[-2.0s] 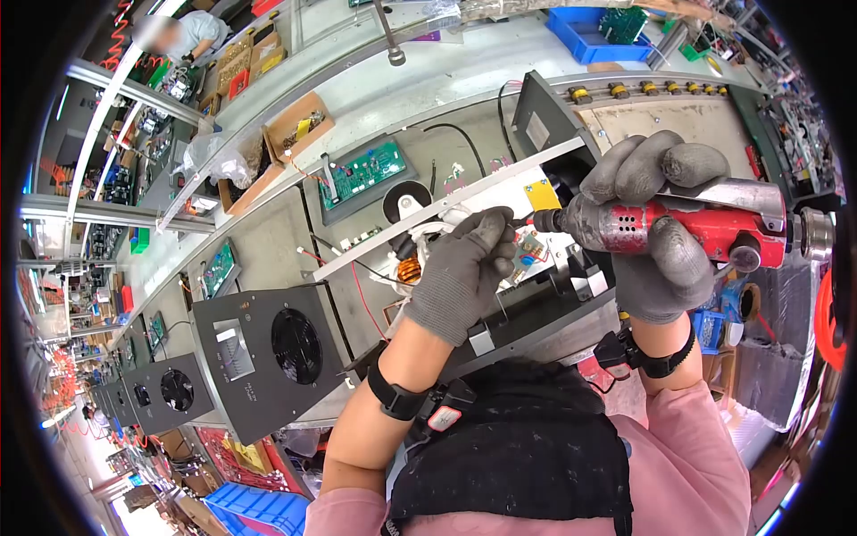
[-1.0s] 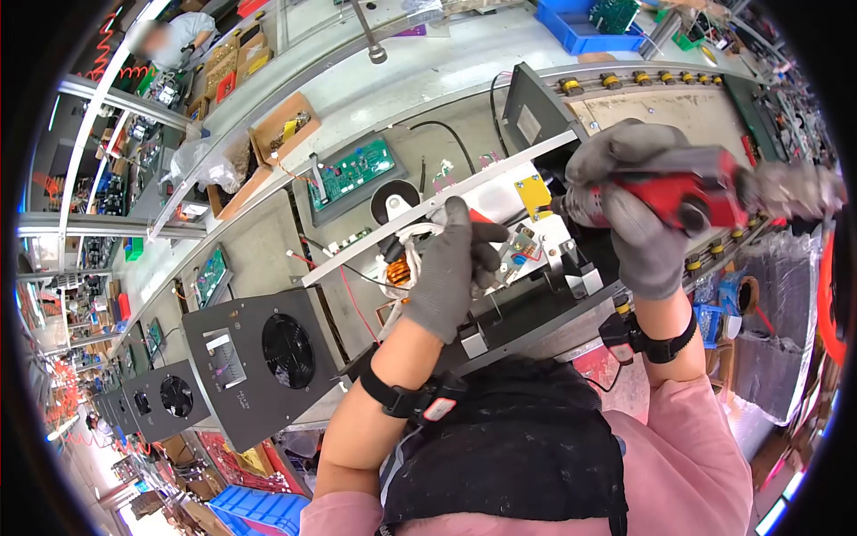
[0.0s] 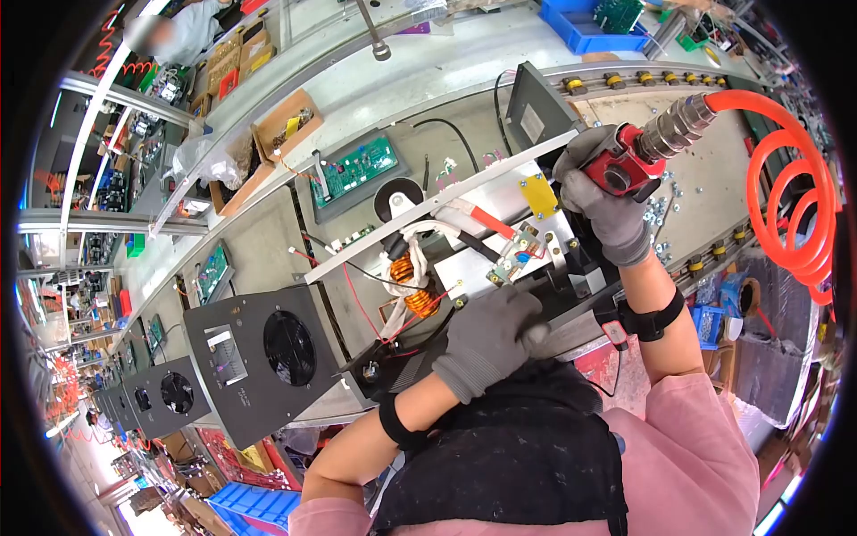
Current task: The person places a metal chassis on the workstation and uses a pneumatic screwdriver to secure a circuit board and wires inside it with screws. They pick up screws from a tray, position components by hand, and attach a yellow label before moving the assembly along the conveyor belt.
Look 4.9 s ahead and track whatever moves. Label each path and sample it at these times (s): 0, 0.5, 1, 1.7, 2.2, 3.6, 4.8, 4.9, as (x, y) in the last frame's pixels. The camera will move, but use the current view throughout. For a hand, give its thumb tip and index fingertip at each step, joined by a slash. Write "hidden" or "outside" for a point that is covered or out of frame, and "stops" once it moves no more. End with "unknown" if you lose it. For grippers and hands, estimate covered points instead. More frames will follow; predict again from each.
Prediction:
red pneumatic screwdriver: (627, 161) (639, 130) (620, 121) (599, 103) (761, 302) (637, 370) stops
open metal chassis with wired components: (489, 257) (489, 257) (489, 257) (489, 257) (506, 251) (504, 263) (689, 182) (678, 181)
grey conveyor pallet board: (428, 154) (428, 154) (428, 154) (428, 154) (428, 154) (455, 262) (617, 179) (598, 178)
left hand: (541, 322)/(533, 304) (545, 334)/(533, 314) (544, 334)/(529, 316) (546, 326)/(534, 310) (530, 200)/(555, 180) (417, 254)/(412, 206) (420, 382)/(425, 369) (444, 365)/(448, 351)
right hand: (568, 176)/(574, 151) (583, 143)/(582, 108) (570, 135)/(572, 96) (546, 123)/(551, 96) (767, 297)/(778, 256) (403, 401)/(395, 377) (657, 274)/(662, 255) (643, 282)/(645, 263)

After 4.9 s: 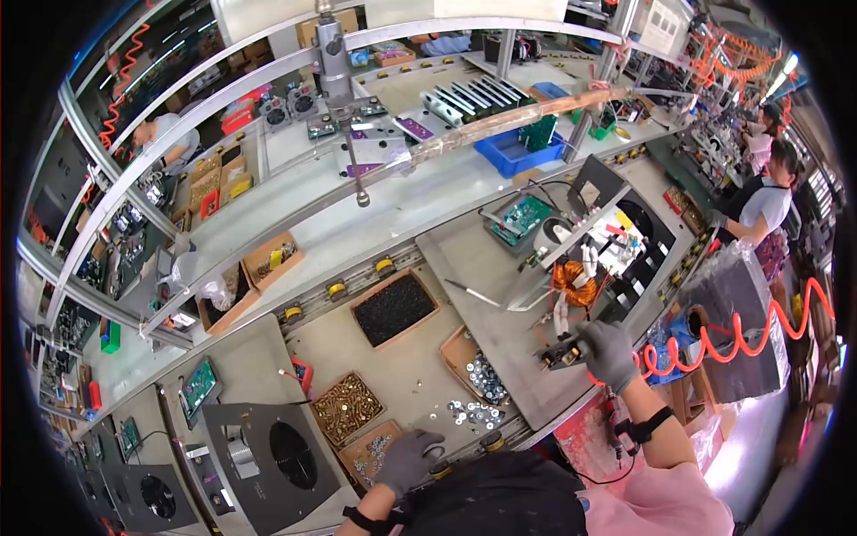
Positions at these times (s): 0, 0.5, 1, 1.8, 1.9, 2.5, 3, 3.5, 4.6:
grey conveyor pallet board: (538, 281) (496, 309) (496, 309) (495, 301) (493, 300) (492, 290) (498, 285) (512, 285) (547, 295)
black cable with red wire ends: (455, 238) (455, 238) (542, 192) (544, 196) (542, 194) (528, 191) (533, 193) stops
left hand: (439, 451)/(440, 441) (465, 299)/(465, 288) (493, 257)/(484, 237) (431, 273)/(424, 272) (430, 276)/(423, 275) (432, 271)/(427, 271) (438, 274)/(432, 273) (443, 276)/(439, 273) (431, 399)/(429, 389)
right hand: (585, 344)/(582, 329) (603, 188)/(605, 175) (538, 174)/(538, 174) (534, 185)/(522, 180) (531, 180)/(521, 169) (515, 180)/(503, 177) (524, 181)/(510, 181) (529, 250)/(521, 249) (635, 344)/(635, 335)

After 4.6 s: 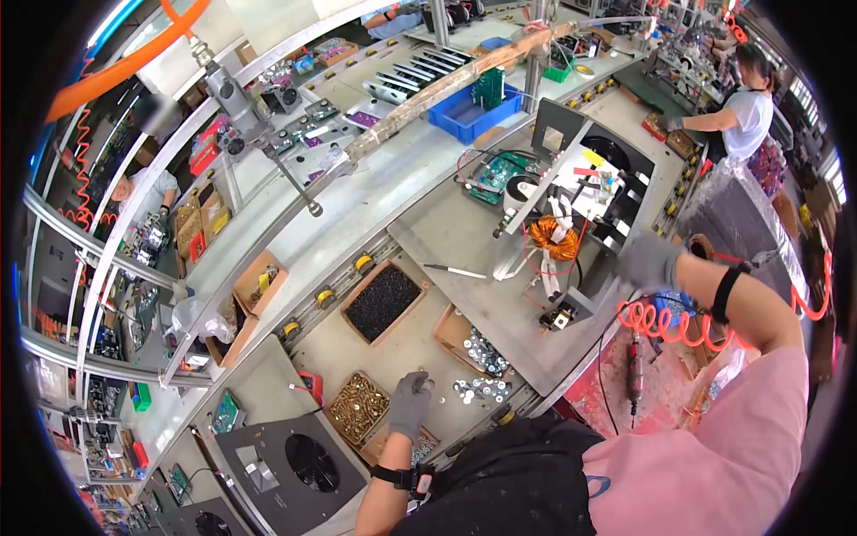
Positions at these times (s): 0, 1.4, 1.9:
open metal chassis with wired components: (578, 214) (590, 206) (601, 199)
grey conveyor pallet board: (522, 255) (536, 254) (537, 236)
left hand: (428, 384)/(424, 375) (409, 485)/(408, 479) (356, 520)/(338, 516)
right hand: (630, 289)/(628, 279) (633, 278)/(626, 265) (537, 312)/(519, 295)

